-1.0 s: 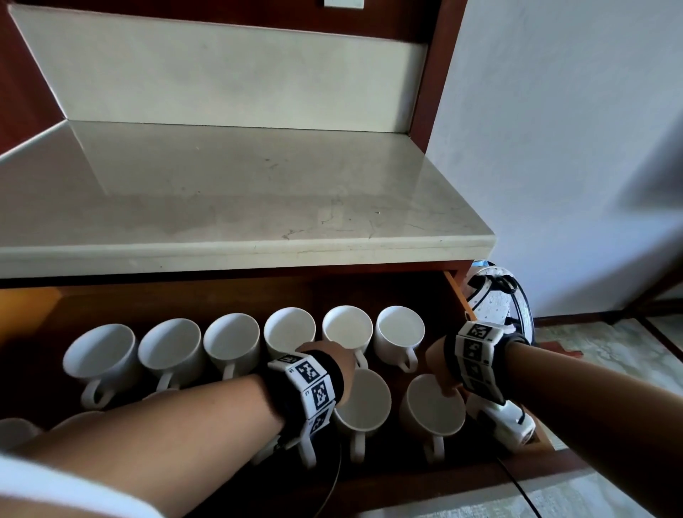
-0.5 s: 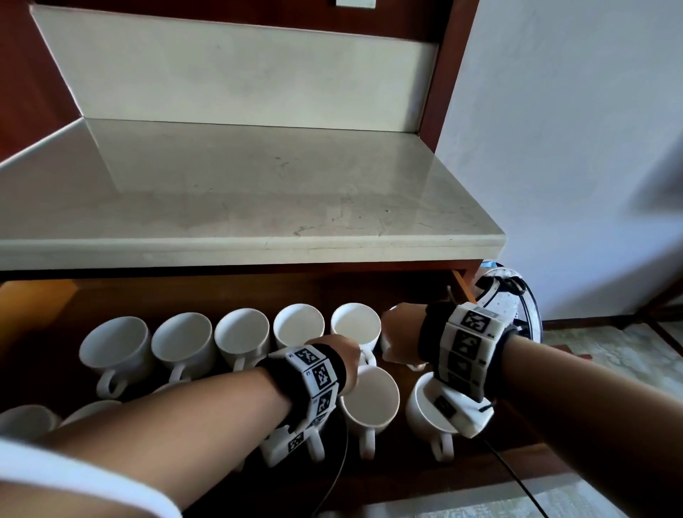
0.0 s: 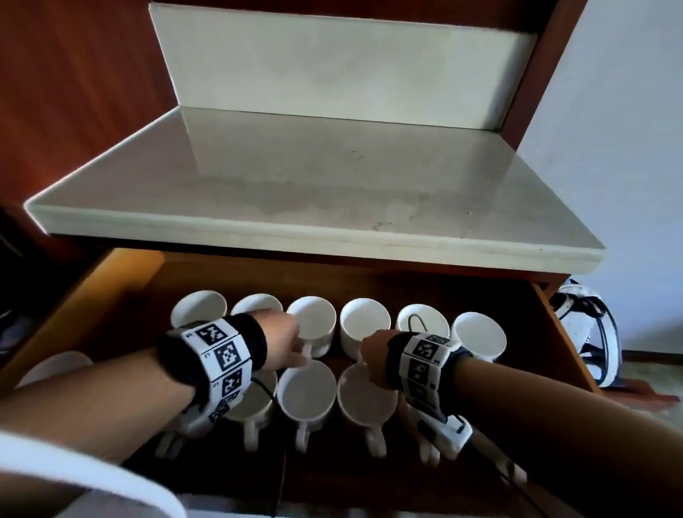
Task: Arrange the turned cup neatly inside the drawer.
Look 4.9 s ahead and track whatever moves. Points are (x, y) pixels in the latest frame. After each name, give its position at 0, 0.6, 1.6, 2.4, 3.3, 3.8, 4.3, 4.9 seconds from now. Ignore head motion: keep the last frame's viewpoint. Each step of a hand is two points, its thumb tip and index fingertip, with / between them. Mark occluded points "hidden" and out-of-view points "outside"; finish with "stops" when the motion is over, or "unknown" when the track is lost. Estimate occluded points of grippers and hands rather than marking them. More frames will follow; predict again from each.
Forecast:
left hand: (305, 357)/(276, 355) (302, 365)/(292, 362) (180, 375)/(146, 372) (177, 352)/(136, 352) (131, 363)/(123, 362) (162, 320)/(132, 306) (218, 283)/(208, 239) (245, 515)/(245, 463)
right hand: (373, 366)/(376, 357) (394, 378)/(393, 370) (270, 362)/(274, 358) (212, 350)/(237, 339) (197, 371)/(192, 352) (196, 332)/(218, 322) (230, 309)/(255, 286) (302, 514)/(308, 464)

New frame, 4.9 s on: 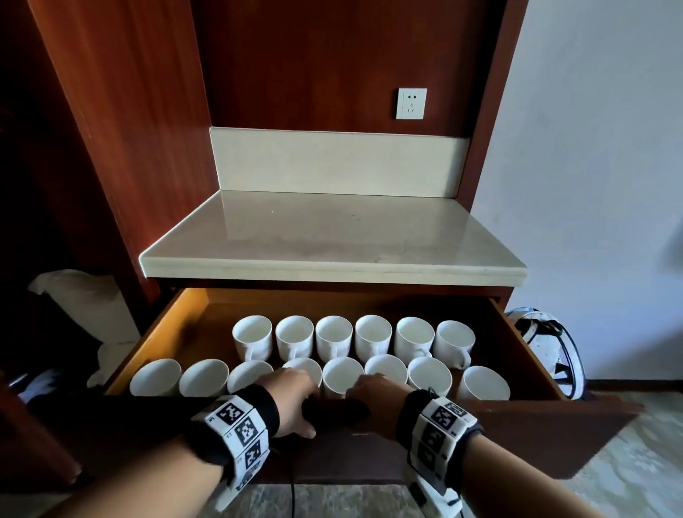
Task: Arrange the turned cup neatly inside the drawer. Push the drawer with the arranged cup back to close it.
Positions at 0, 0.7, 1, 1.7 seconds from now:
dark wooden drawer: (344, 395) (332, 359) (334, 342) (330, 326)
left hand: (315, 432)/(309, 405) (293, 355)/(274, 278) (291, 325)/(275, 255) (292, 307)/(287, 260)
right hand: (351, 430)/(349, 407) (345, 352)/(362, 278) (343, 324)/(363, 257) (342, 295)/(362, 261)

